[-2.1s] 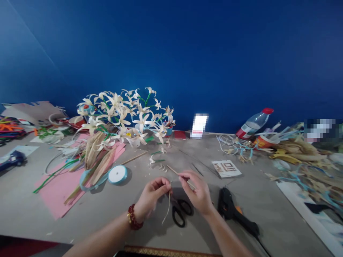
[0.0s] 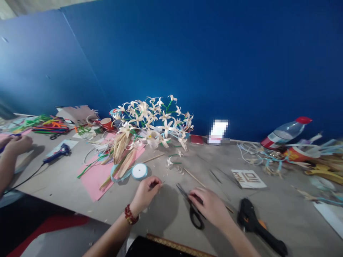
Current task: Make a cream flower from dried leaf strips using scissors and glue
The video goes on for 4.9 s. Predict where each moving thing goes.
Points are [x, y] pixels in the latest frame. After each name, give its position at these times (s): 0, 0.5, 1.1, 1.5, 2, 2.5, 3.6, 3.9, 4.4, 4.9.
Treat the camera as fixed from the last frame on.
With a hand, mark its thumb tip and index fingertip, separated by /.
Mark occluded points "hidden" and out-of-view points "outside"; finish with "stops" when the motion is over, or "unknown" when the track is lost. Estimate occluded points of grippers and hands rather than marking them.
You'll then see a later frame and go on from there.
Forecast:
thin dried husk sliver: [160, 186] [161, 163] hidden hidden hidden hidden hidden hidden hidden hidden
broad dried corn husk: hidden hidden hidden hidden hidden [121, 148] [179, 194] [179, 191] [184, 196] [182, 196]
left hand: [163, 185]/[162, 188] [159, 164]/[161, 165] [156, 159]/[157, 160] [133, 161]/[132, 159] [124, 161]/[125, 158] [125, 159]/[126, 160] [180, 197]/[177, 202] [182, 197]/[179, 205] [183, 196]/[185, 197] [185, 201]/[185, 198]
right hand: [191, 196]/[190, 199] [196, 198]/[194, 202] [200, 200]/[198, 203] [201, 202]/[199, 203] [204, 201]/[202, 205] [206, 202]/[203, 204] [185, 200]/[190, 210] [192, 198]/[186, 200] [190, 198]/[194, 206] [188, 203]/[191, 206]

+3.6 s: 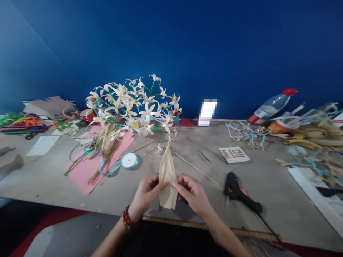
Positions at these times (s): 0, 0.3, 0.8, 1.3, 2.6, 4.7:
left hand: [168, 181]/[167, 185] [170, 181]/[168, 188] [170, 180]/[174, 180] [173, 185]/[174, 181] [172, 183]/[172, 185] unknown
right hand: [172, 183]/[179, 191] [178, 181]/[175, 183] [177, 181]/[182, 187] [176, 186]/[180, 188] [176, 188]/[181, 190] [205, 178]/[205, 181]

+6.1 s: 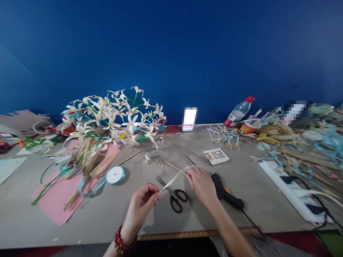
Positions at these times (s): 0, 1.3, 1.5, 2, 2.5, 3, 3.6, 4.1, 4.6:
long wooden stick: [183, 173] [165, 195] [172, 196] [166, 196] [168, 197] [168, 198] [169, 198] [171, 197] [166, 201]
cream husk petal strip: [173, 180] [175, 187] [175, 195] [174, 188] [175, 194] [170, 195] [168, 200] [173, 195] [170, 194]
left hand: [160, 192]/[158, 195] [165, 198]/[164, 207] [164, 197]/[162, 205] [166, 198]/[165, 206] [167, 197]/[165, 205] [167, 199]/[165, 204] [164, 200]/[164, 206] [162, 203]/[163, 204] [165, 205]/[166, 206]
right hand: [191, 175]/[191, 179] [169, 197]/[172, 212] [174, 197]/[177, 213] [168, 199]/[169, 212] [170, 200]/[167, 212] [170, 199]/[172, 214] [171, 198]/[175, 219] [172, 199]/[178, 218] [168, 202]/[175, 221]

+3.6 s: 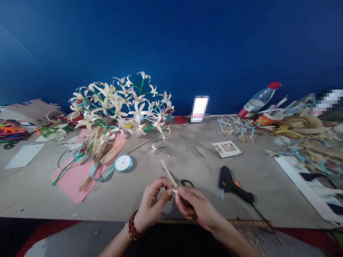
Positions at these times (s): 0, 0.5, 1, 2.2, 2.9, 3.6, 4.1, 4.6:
long wooden stick: [177, 188] [179, 187] [174, 191] [185, 193] [177, 190] [175, 191] [178, 191] [181, 192]
cream husk petal strip: [176, 189] [180, 184] [177, 184] [181, 197] [186, 187] [181, 187] [183, 188] [177, 195]
left hand: [171, 189]/[171, 194] [169, 192]/[170, 193] [172, 194]/[173, 195] [169, 197]/[166, 199] [176, 194]/[174, 195] [172, 194]/[174, 197] [171, 192]/[172, 195] [167, 194]/[169, 197]
right hand: [179, 188]/[182, 207] [180, 189]/[185, 207] [176, 191]/[182, 209] [189, 193]/[196, 214] [177, 197]/[177, 206] [176, 192]/[178, 207] [181, 194]/[184, 213] [182, 193]/[191, 212]

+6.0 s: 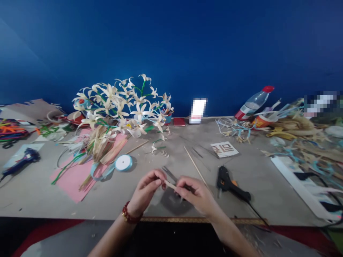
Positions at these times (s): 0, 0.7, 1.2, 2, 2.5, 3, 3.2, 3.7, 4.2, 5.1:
black-handled scissors: [178, 183] [178, 183] [180, 188] [178, 195] [178, 193] [183, 182] [188, 176] [194, 173] [183, 183] [179, 193]
cream husk petal strip: [170, 186] [150, 173] [161, 176] [167, 177] [166, 179] [174, 193] [175, 189] [168, 175] [162, 171] [160, 169]
left hand: [162, 183]/[165, 183] [150, 175]/[151, 178] [161, 177]/[161, 182] [167, 178]/[166, 184] [166, 181]/[165, 187] [170, 195]/[171, 198] [164, 185]/[167, 186] [174, 183]/[174, 181] [169, 177]/[165, 181] [166, 174]/[163, 180]
right hand: [174, 188]/[177, 196] [184, 189]/[185, 187] [182, 194]/[183, 194] [176, 203]/[182, 205] [177, 201]/[183, 202] [173, 196]/[180, 186] [176, 191]/[185, 183] [181, 181]/[187, 178] [175, 190]/[183, 186] [178, 204]/[184, 202]

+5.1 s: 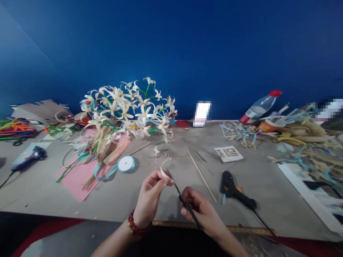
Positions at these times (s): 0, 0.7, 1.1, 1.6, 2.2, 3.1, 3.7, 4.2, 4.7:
black-handled scissors: [181, 198] [179, 194] [178, 192] [187, 190] [195, 184] [184, 203] stops
cream husk petal strip: [163, 173] [158, 170] [159, 170] [166, 170] [177, 176] [172, 173] [175, 173] stops
left hand: [169, 178]/[166, 184] [166, 176]/[165, 180] [167, 175]/[166, 178] [172, 176]/[171, 181] [177, 186]/[177, 191] [173, 186]/[174, 193] stops
right hand: [180, 209]/[187, 207] [179, 205]/[182, 204] [176, 202]/[180, 201] [180, 197]/[185, 195] [177, 193]/[185, 187] [185, 215]/[187, 212] [186, 216]/[188, 212] stops

